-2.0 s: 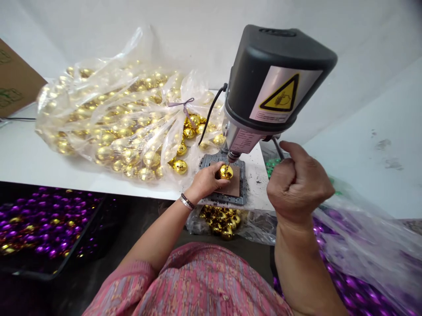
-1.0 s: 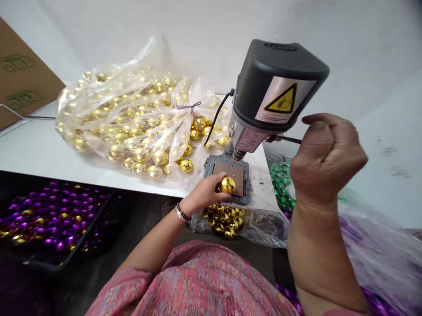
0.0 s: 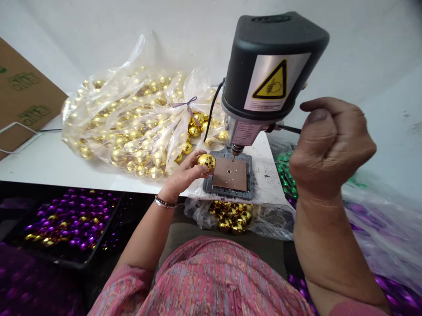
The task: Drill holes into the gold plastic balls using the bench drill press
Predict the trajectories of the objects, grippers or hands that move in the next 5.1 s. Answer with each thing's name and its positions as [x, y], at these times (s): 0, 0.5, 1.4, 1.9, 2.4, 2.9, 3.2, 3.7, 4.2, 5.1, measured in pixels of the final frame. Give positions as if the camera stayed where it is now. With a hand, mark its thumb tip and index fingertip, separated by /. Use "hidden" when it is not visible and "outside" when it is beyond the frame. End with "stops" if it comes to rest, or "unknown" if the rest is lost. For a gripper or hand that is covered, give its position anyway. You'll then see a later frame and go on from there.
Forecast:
drill press feed lever with red knob: [291, 129] [293, 128] [284, 137] [282, 140] [279, 143] [292, 127] [291, 126] [291, 129] [292, 129] [295, 128]
gold plastic ball: [206, 163] [224, 163] [231, 168] [233, 168] [233, 168] [229, 168] [228, 196] hidden hidden hidden
gold plastic ball: [187, 148] [187, 148] [187, 148] [187, 148] [187, 148] [187, 148] [187, 148] [187, 148] [215, 161] [232, 166]
left hand: [206, 167]/[206, 154] [228, 168]/[217, 159] [230, 176]/[231, 158] [230, 176]/[232, 159] [231, 177]/[231, 159] [232, 176]/[229, 160] [221, 185]/[221, 165] [186, 152]/[189, 142] [219, 166]/[220, 158] [234, 174]/[233, 163]
right hand: [321, 114]/[300, 103] [322, 113]/[299, 103] [293, 148]/[281, 132] [289, 154]/[282, 135] [280, 162]/[281, 143] [321, 115]/[300, 107] [330, 102]/[304, 93] [322, 114]/[301, 103] [322, 115]/[300, 105] [316, 122]/[297, 108]

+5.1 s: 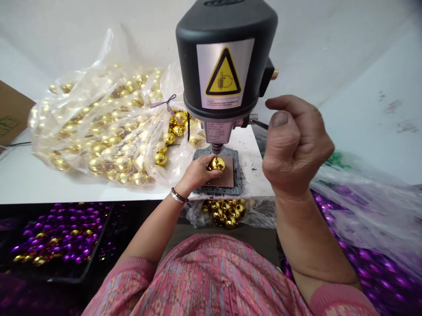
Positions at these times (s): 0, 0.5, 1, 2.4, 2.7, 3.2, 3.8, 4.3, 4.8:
drill press feed lever with red knob: [262, 125] [256, 134] [253, 139] [258, 132] [259, 132] [260, 132] [261, 132] [261, 131] [256, 134]
gold plastic ball: [161, 159] [161, 159] [161, 159] [169, 158] [194, 166] [200, 164] [210, 163] [217, 165] [217, 166]
left hand: [219, 172]/[218, 160] [220, 172]/[219, 161] [221, 173]/[219, 162] [174, 163]/[169, 150] [197, 175]/[197, 155] [202, 163]/[201, 154] [216, 168]/[210, 156] [218, 174]/[217, 156] [218, 174]/[219, 161]
right hand: [279, 117]/[263, 102] [261, 151]/[252, 136] [256, 160]/[252, 142] [277, 130]/[261, 116] [279, 131]/[262, 117] [274, 135]/[257, 121] [273, 135]/[255, 121] [272, 134]/[251, 125] [268, 143]/[253, 126]

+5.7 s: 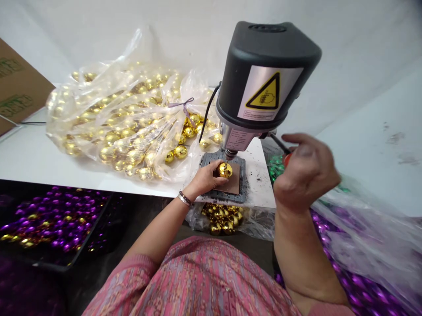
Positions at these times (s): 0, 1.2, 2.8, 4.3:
drill press feed lever with red knob: [280, 145] [283, 142] [286, 113] [268, 153]
gold plastic ball: [181, 153] [182, 149] [222, 169] [224, 170]
left hand: [226, 181]/[226, 163] [187, 152]/[182, 141] [225, 177]/[222, 160] [227, 180]/[227, 165]
right hand: [297, 149]/[278, 138] [315, 136]/[285, 126] [337, 35]/[291, 69] [270, 174]/[266, 154]

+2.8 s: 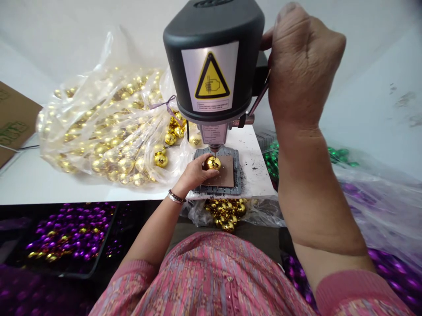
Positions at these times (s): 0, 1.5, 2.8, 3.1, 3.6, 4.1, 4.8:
drill press feed lever with red knob: [260, 97] [248, 142] [256, 124] [256, 123] [257, 125] [260, 99] [258, 99]
gold plastic ball: [160, 159] [160, 159] [160, 158] [175, 160] [196, 169] [205, 162] [214, 164]
left hand: [218, 171]/[213, 155] [220, 174]/[219, 159] [163, 165]/[164, 159] [183, 165]/[181, 151] [202, 176]/[198, 160] [210, 164]/[205, 158] [218, 171]/[215, 159]
right hand: outside/[256, 45] [255, 164]/[245, 145] [287, 106]/[259, 107] [282, 111]/[258, 109] [279, 114]/[255, 115] [289, 16]/[270, 66] [281, 7]/[279, 52]

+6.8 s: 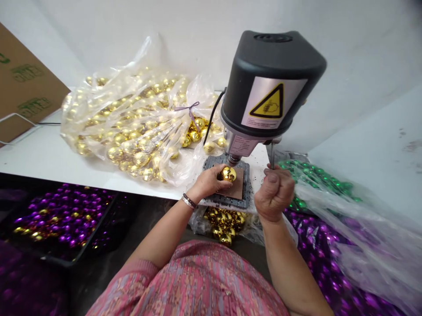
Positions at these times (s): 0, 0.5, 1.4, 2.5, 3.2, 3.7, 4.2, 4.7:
drill press feed lever with red knob: [272, 156] [288, 143] [285, 145] [284, 146] [284, 147] [283, 147] [277, 155] [274, 155]
gold plastic ball: [229, 175] [224, 183] hidden hidden hidden hidden hidden hidden
gold plastic ball: hidden hidden hidden [195, 155] [224, 170] [228, 174] stops
left hand: [231, 183]/[231, 168] [224, 195]/[228, 174] [172, 150]/[174, 144] [195, 153]/[196, 149] [229, 176]/[225, 166] [228, 183]/[229, 165] stops
right hand: [268, 177]/[265, 175] [342, 120]/[299, 147] [318, 142]/[290, 154] [305, 151]/[286, 157] [298, 155]/[284, 158] [297, 161]/[282, 163] [275, 172]/[272, 172] [268, 179]/[267, 175]

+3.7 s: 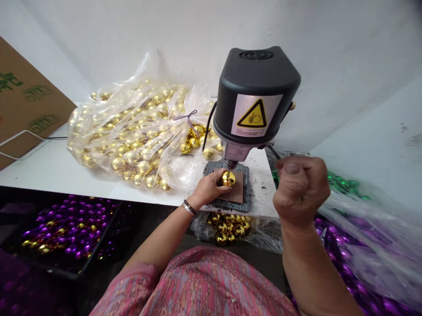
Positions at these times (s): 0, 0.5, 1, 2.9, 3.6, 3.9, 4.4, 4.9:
drill press feed lever with red knob: [274, 153] [271, 159] [269, 160] [275, 147] [278, 150] [278, 150] [277, 151] [273, 160]
gold plastic ball: hidden hidden hidden hidden [219, 175] [222, 176] [228, 179] [228, 178]
left hand: [229, 188]/[228, 170] [229, 189]/[228, 170] [230, 189]/[228, 170] [208, 146]/[205, 142] [224, 178]/[222, 170] [228, 181]/[225, 170] [231, 185]/[231, 175] [231, 185]/[231, 177]
right hand: [288, 165]/[275, 167] [270, 176]/[267, 177] [265, 183]/[263, 180] [299, 151]/[280, 158] [300, 155]/[280, 160] [302, 155]/[281, 160] [295, 158]/[279, 163] [272, 175]/[270, 175]

